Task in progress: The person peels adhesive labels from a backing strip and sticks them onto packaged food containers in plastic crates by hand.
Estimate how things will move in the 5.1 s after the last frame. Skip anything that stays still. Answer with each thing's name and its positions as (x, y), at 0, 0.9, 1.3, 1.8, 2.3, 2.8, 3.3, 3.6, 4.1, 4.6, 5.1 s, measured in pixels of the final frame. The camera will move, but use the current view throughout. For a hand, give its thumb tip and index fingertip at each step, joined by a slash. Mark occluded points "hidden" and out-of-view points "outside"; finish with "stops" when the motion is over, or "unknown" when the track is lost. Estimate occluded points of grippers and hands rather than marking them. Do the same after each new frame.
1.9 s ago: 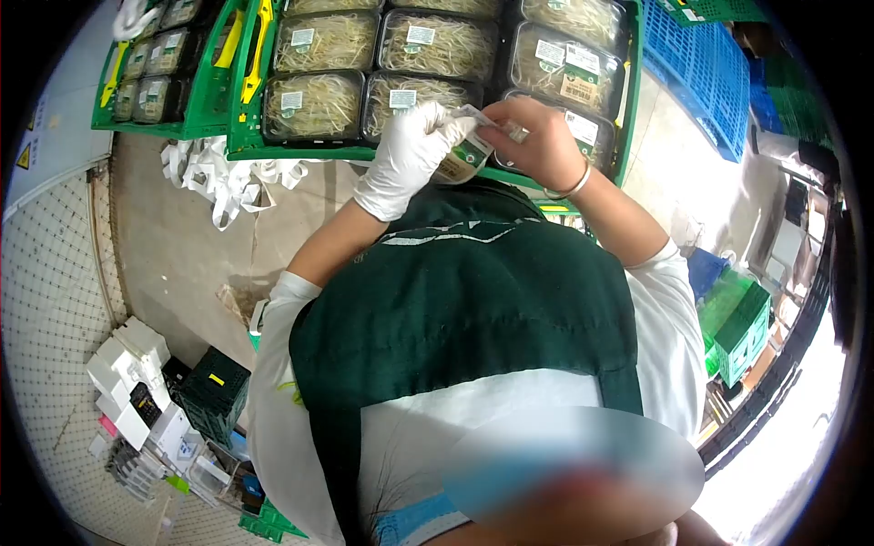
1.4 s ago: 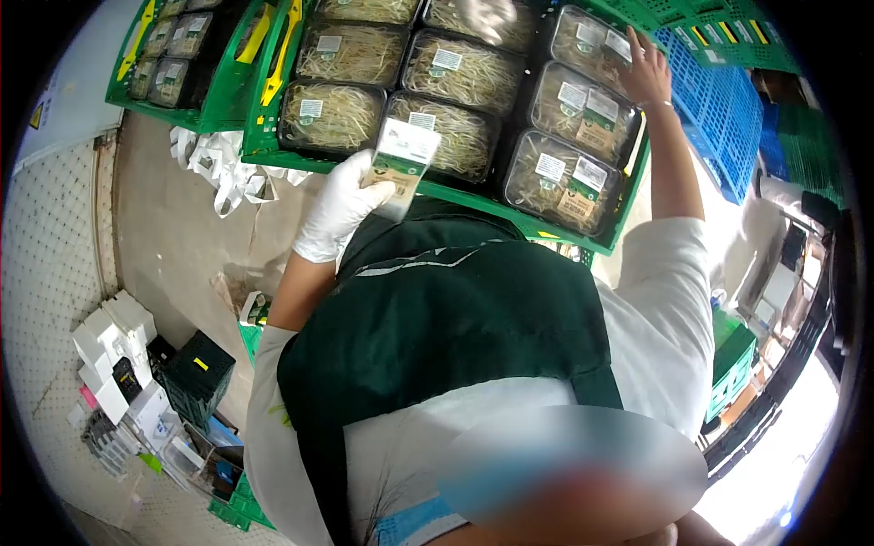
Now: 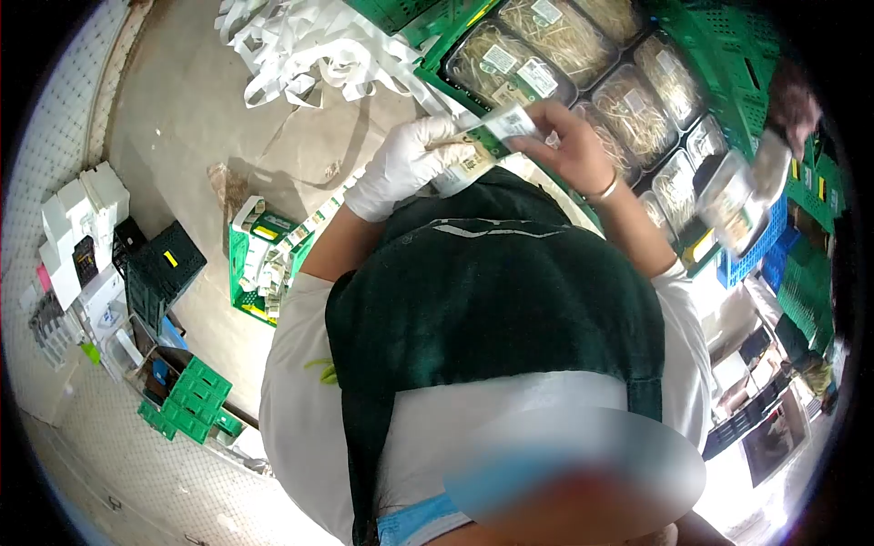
strip of adhesive labels: (471, 156) (520, 129) (524, 104) (545, 125) (600, 158) (618, 189) (581, 195) (577, 188) (593, 183) (599, 208) (588, 218)
green and tan product label: (494, 138) (575, 42) (575, 42) (575, 42) (575, 42) hidden hidden hidden hidden hidden hidden
green and tan product label: hidden (552, 111) (637, 13) (639, 9) hidden hidden hidden hidden hidden hidden hidden
green and tan product label: hidden hidden (526, 95) (554, 104) (685, 95) (679, 95) (679, 95) (679, 95) (679, 95) (679, 95) hidden
green and tan product label: hidden hidden hidden hidden (607, 148) (630, 177) (656, 141) stops
green and tan product label: hidden hidden hidden hidden hidden hidden (579, 178) (573, 172) (589, 169) (650, 167) (607, 170)
left hand: (462, 150)/(471, 133) (501, 140)/(510, 115) (521, 111)/(514, 109) (534, 124)/(540, 113) (592, 167)/(582, 164) (617, 185)/(620, 166) (580, 190)/(577, 184) (566, 191)/(569, 179) (580, 181)/(581, 162) (597, 206)/(589, 198) (577, 220)/(585, 191)
right hand: (522, 133)/(524, 114) (574, 107)/(566, 89) (635, 21)/(650, 12) (594, 106)/(589, 84) (694, 97)/(710, 93) (646, 187)/(646, 171) (655, 139)/(673, 127) (660, 135)/(678, 116) (665, 131)/(665, 111) (673, 176)/(677, 170) (644, 196)/(646, 176)

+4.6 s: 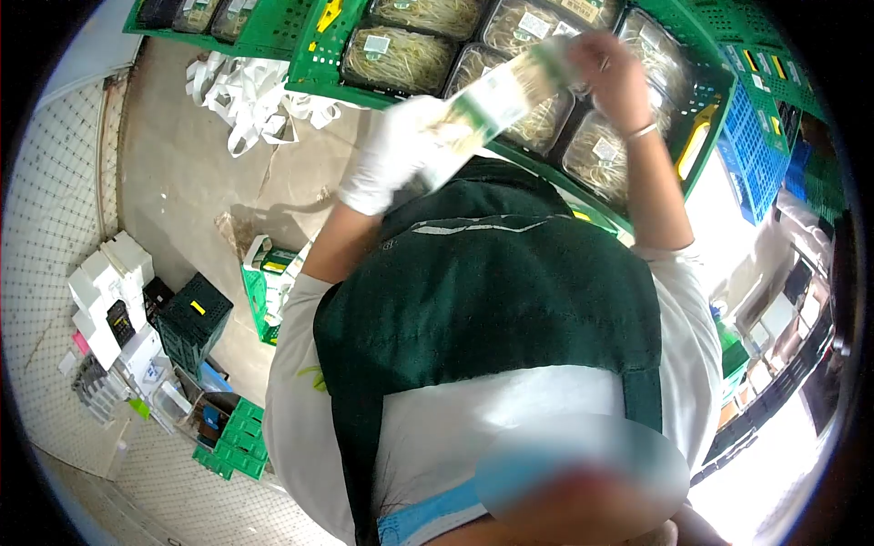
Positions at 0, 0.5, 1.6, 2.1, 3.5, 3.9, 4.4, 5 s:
strip of adhesive labels: (464, 130) (461, 147) (555, 184) (550, 161) (535, 151) (523, 161) (540, 120) (414, 105)
green and tan product label: (541, 70) (528, 104) (528, 104) (528, 104) hidden hidden hidden hidden
green and tan product label: (478, 115) (474, 123) (631, 171) stops
green and tan product label: hidden hidden (586, 176) (657, 122) (651, 116) stops
green and tan product label: hidden hidden hidden (566, 153) (539, 150) (526, 160) (681, 73) hidden
green and tan product label: hidden hidden hidden hidden hidden hidden (552, 112) (416, 110)
left hand: (455, 128)/(450, 124) (444, 153)/(445, 120) (537, 172)/(543, 157) (531, 166)/(534, 156) (537, 135)/(554, 110) (540, 134)/(536, 132) (529, 121)/(528, 109) (409, 108)/(415, 78)
right hand: (562, 63)/(568, 55) (546, 103)/(545, 83) (600, 192)/(605, 162) (668, 115)/(677, 99) (594, 165)/(601, 135) (630, 108)/(631, 92) (689, 71)/(693, 56) (661, 67)/(673, 58)

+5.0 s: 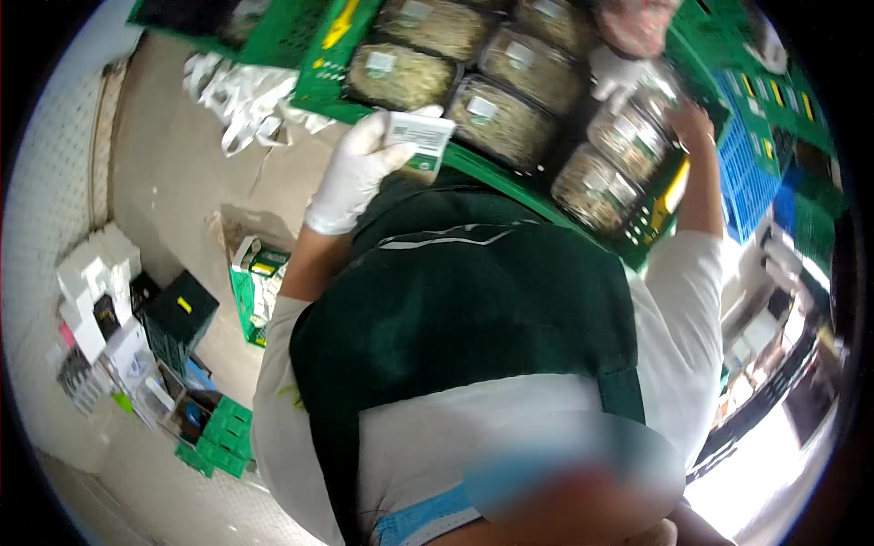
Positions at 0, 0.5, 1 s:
strip of adhesive labels: (419, 145) (339, 148) (306, 149)
green and tan product label: (421, 147) (377, 93) (384, 77)
left hand: (415, 148)/(423, 116) (334, 152)/(334, 147) (297, 156)/(302, 137)
right hand: (658, 102)/(671, 92) (384, 85)/(400, 69) (399, 75)/(405, 56)

